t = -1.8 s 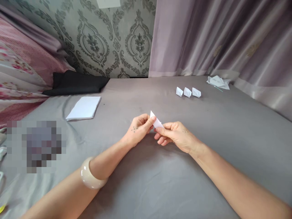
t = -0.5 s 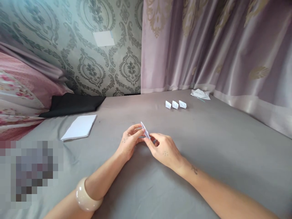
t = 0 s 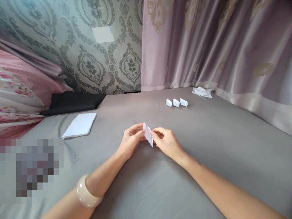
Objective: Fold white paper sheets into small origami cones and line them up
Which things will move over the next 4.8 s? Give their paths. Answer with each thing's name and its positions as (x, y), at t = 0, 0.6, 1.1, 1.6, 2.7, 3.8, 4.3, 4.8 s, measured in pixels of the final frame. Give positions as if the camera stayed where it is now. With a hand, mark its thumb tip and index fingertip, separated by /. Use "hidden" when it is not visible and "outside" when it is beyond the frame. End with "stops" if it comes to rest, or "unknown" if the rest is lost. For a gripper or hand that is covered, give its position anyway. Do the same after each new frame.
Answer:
left hand: (147, 131)/(148, 126) (150, 132)/(150, 130) (149, 135)/(149, 142) (148, 138)/(147, 135) (149, 130)/(150, 133) (144, 131)/(146, 129) (145, 133)/(149, 130) (144, 133)/(148, 131)
right hand: (152, 133)/(149, 135) (152, 137)/(148, 136) (151, 134)/(152, 141) (152, 137)/(153, 140) (150, 135)/(152, 139) (156, 130)/(154, 133) (157, 130)/(151, 129) (156, 132)/(150, 131)

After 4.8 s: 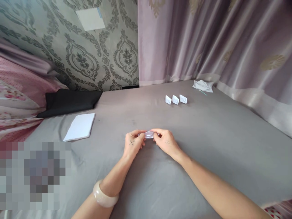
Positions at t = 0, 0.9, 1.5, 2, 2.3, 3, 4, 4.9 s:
left hand: (144, 136)/(147, 132) (144, 136)/(147, 136) (144, 137)/(148, 137) (143, 136)/(146, 135) (144, 136)/(146, 136) (144, 139)/(147, 136) (147, 136)/(148, 142) (147, 134)/(146, 139)
right hand: (155, 133)/(149, 132) (154, 135)/(149, 138) (154, 137)/(149, 137) (152, 138)/(148, 137) (151, 139)/(148, 137) (152, 139)/(150, 139) (150, 134)/(148, 136) (151, 135)/(154, 143)

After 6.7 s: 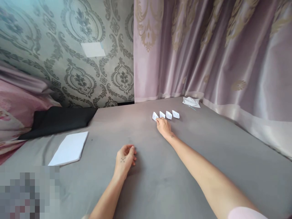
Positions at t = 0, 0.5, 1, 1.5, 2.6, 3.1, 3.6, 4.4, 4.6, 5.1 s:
white paper sheet: hidden hidden hidden hidden (75, 144) (77, 144) (78, 143) (67, 135) (106, 139) (147, 156)
left hand: (135, 146)/(134, 147) (136, 147)/(135, 147) (139, 152)/(138, 151) (127, 151)/(128, 153) (82, 144)/(71, 147) (83, 145)/(76, 145) (84, 144)/(77, 142) (69, 131)/(71, 132) (107, 136)/(109, 134) (140, 152)/(144, 152)
right hand: (158, 122)/(156, 121) (157, 138)/(155, 135) (156, 152)/(152, 148) (156, 152)/(151, 149) (155, 149)/(150, 147) (155, 150)/(151, 147) (155, 150)/(151, 147) (155, 150)/(150, 147) (150, 151)/(146, 150) (153, 150)/(152, 155)

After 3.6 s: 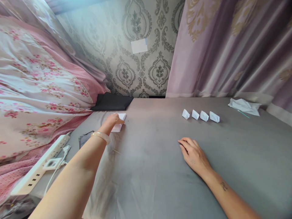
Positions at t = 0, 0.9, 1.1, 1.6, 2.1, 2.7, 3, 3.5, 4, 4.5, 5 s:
white paper sheet: (119, 121) (116, 112) (142, 122) (174, 147) (170, 146) (172, 148) (172, 148) (171, 144) stops
left hand: (123, 123)/(118, 120) (118, 110)/(118, 111) (143, 119)/(144, 118) (168, 140)/(171, 143) (163, 145)/(160, 141) (157, 151)/(169, 150) (158, 152)/(167, 151) (163, 147)/(161, 154) (163, 145)/(159, 151) stops
right hand: (182, 145)/(178, 142) (182, 146)/(177, 142) (177, 144)/(173, 142) (181, 144)/(178, 148) (180, 146)/(179, 137) (179, 146)/(178, 146) (191, 154)/(180, 147) (181, 149)/(181, 156) (178, 146)/(185, 154) stops

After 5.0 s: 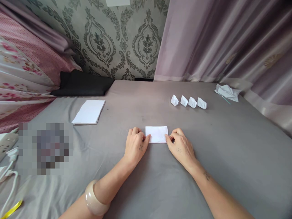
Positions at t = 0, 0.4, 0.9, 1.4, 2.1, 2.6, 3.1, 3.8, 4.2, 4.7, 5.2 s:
white paper sheet: (156, 134) (157, 134) (157, 134) (156, 135) (157, 135) (158, 135) (160, 134) (161, 134) (160, 133) (162, 140) (162, 136)
left hand: (149, 135)/(145, 143) (148, 135)/(145, 143) (148, 136)/(146, 136) (142, 150)/(152, 145) (140, 149)/(149, 143) (145, 135)/(149, 139) (141, 132)/(149, 130) (153, 138)/(159, 135) (152, 140)/(159, 135) (154, 148)/(159, 147) (156, 140)/(155, 144)
right hand: (167, 136)/(171, 143) (167, 135)/(171, 143) (167, 136)/(166, 134) (160, 151)/(153, 139) (157, 154)/(158, 140) (171, 130)/(168, 127) (168, 134)/(170, 138) (167, 147)/(168, 132) (168, 144)/(158, 134) (170, 151)/(162, 144) (168, 140)/(166, 142)

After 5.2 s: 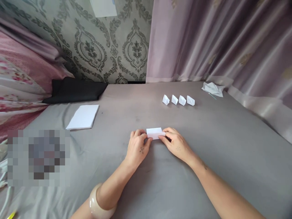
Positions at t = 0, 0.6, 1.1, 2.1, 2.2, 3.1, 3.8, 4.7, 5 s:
left hand: (150, 138)/(149, 142) (148, 132)/(147, 139) (148, 132)/(147, 139) (148, 132)/(146, 139) (148, 132)/(146, 139) (148, 133)/(150, 133) (145, 137)/(151, 134) (150, 138)/(150, 134) (143, 140)/(150, 134)
right hand: (160, 136)/(159, 139) (159, 132)/(163, 138) (159, 132)/(164, 139) (158, 131)/(163, 138) (158, 131)/(163, 138) (159, 132)/(160, 130) (151, 150)/(149, 137) (159, 145)/(160, 142) (161, 143)/(162, 142)

